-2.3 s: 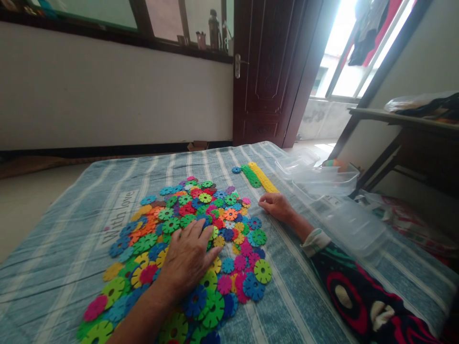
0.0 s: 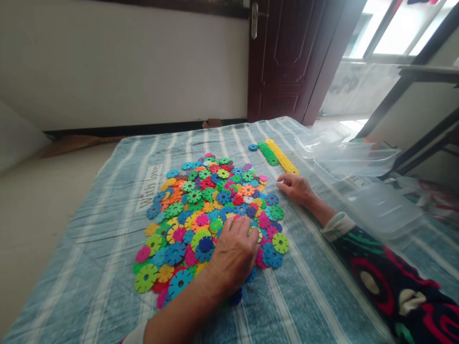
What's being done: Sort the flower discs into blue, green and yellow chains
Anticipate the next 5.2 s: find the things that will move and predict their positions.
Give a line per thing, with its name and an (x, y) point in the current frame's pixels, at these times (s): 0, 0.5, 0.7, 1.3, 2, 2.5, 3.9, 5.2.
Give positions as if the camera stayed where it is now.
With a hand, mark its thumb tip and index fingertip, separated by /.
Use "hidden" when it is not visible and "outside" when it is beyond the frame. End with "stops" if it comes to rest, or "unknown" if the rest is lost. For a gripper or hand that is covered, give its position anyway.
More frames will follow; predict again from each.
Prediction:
yellow flower disc: hidden hidden hidden hidden hidden hidden (196, 228) (232, 240)
left hand: (257, 244)/(256, 236) (243, 239)/(249, 238) (243, 243)/(245, 241) (251, 232)/(248, 216) (199, 221)/(208, 214) (195, 227)/(198, 222) (208, 225)/(214, 227) (229, 240)/(234, 245)
right hand: (278, 185)/(277, 183) (277, 185)/(277, 184) (277, 185)/(276, 184) (276, 186)/(276, 186) (276, 187)/(276, 187) (277, 188)/(277, 187) (256, 212)/(252, 210) (241, 242)/(241, 245)

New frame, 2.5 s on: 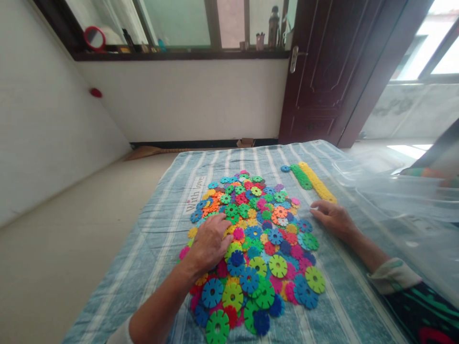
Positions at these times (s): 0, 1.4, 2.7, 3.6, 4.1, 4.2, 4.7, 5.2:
yellow flower disc: hidden (241, 235) (270, 255) (314, 195) (329, 196) (329, 196) (329, 198) (331, 200)
left hand: (231, 235)/(233, 231) (246, 235)/(250, 238) (264, 254)/(268, 261) (249, 236)/(254, 233) (248, 235)/(250, 231) (248, 235)/(250, 231) (247, 233)/(246, 229) (221, 221)/(224, 221)
right hand: (312, 210)/(311, 210) (290, 233)/(285, 229) (275, 260)/(273, 264) (311, 203)/(312, 193) (327, 199)/(330, 187) (326, 200)/(330, 188) (324, 201)/(328, 190) (328, 198)/(331, 192)

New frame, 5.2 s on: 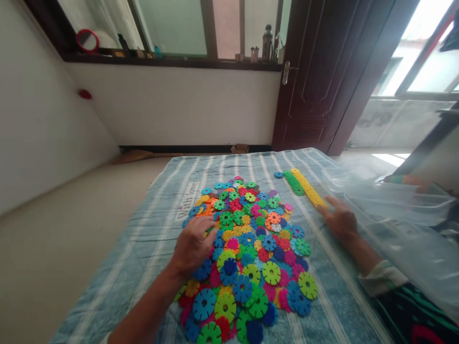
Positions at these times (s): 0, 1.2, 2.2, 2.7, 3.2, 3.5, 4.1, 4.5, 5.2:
left hand: (215, 228)/(217, 229) (228, 216)/(229, 218) (208, 201)/(209, 203) (200, 202)/(200, 203) (195, 207)/(194, 204) (199, 209)/(200, 204) (203, 210)/(206, 207) (224, 214)/(229, 206) (246, 207)/(250, 204)
right hand: (320, 204)/(323, 198) (292, 217)/(286, 216) (300, 184)/(296, 188) (302, 185)/(298, 187) unknown

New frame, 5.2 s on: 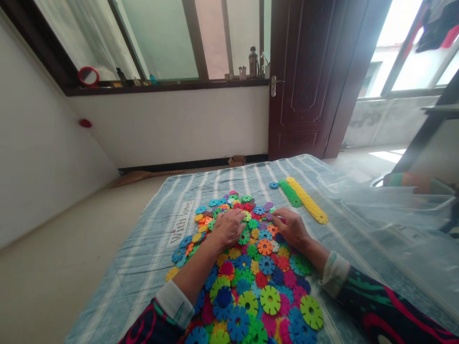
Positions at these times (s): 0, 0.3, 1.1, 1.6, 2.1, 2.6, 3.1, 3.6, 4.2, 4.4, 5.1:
green flower disc: hidden hidden hidden (207, 216) (211, 219) (252, 226) (285, 201) (298, 201) stops
left hand: (243, 225)/(247, 220) (230, 235)/(236, 231) (217, 226)/(220, 224) (205, 220)/(211, 215) (211, 220)/(212, 215) (252, 229)/(253, 225) (246, 228)/(245, 223) (244, 229)/(244, 223) (249, 232)/(250, 223) (249, 233)/(251, 224) (251, 237)/(254, 226)
right hand: (273, 216)/(271, 218) (273, 217)/(270, 219) (273, 218)/(270, 221) (273, 220)/(270, 223) (273, 219)/(270, 222) (256, 232)/(252, 225) (288, 201)/(284, 201) (300, 197)/(295, 197) (260, 223)/(257, 222) (257, 229)/(254, 229) (258, 231)/(257, 234)

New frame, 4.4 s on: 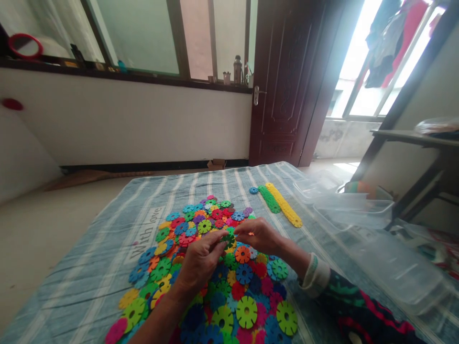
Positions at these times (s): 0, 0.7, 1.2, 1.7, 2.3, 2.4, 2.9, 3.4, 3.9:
pile of multicolored flower discs: (208, 272) (208, 272) (208, 272) (208, 272) (199, 280) (198, 278) (197, 279) (196, 276) (193, 279)
left hand: (228, 244)/(230, 234) (229, 248)/(233, 236) (226, 253)/(233, 248) unknown
right hand: (236, 239)/(233, 239) (237, 240)/(235, 245) (243, 237)/(241, 244) (262, 255)/(261, 234) (233, 256)/(241, 233) (224, 254)/(234, 231) (222, 228)/(229, 213) (218, 225)/(225, 219) (219, 230)/(219, 226)

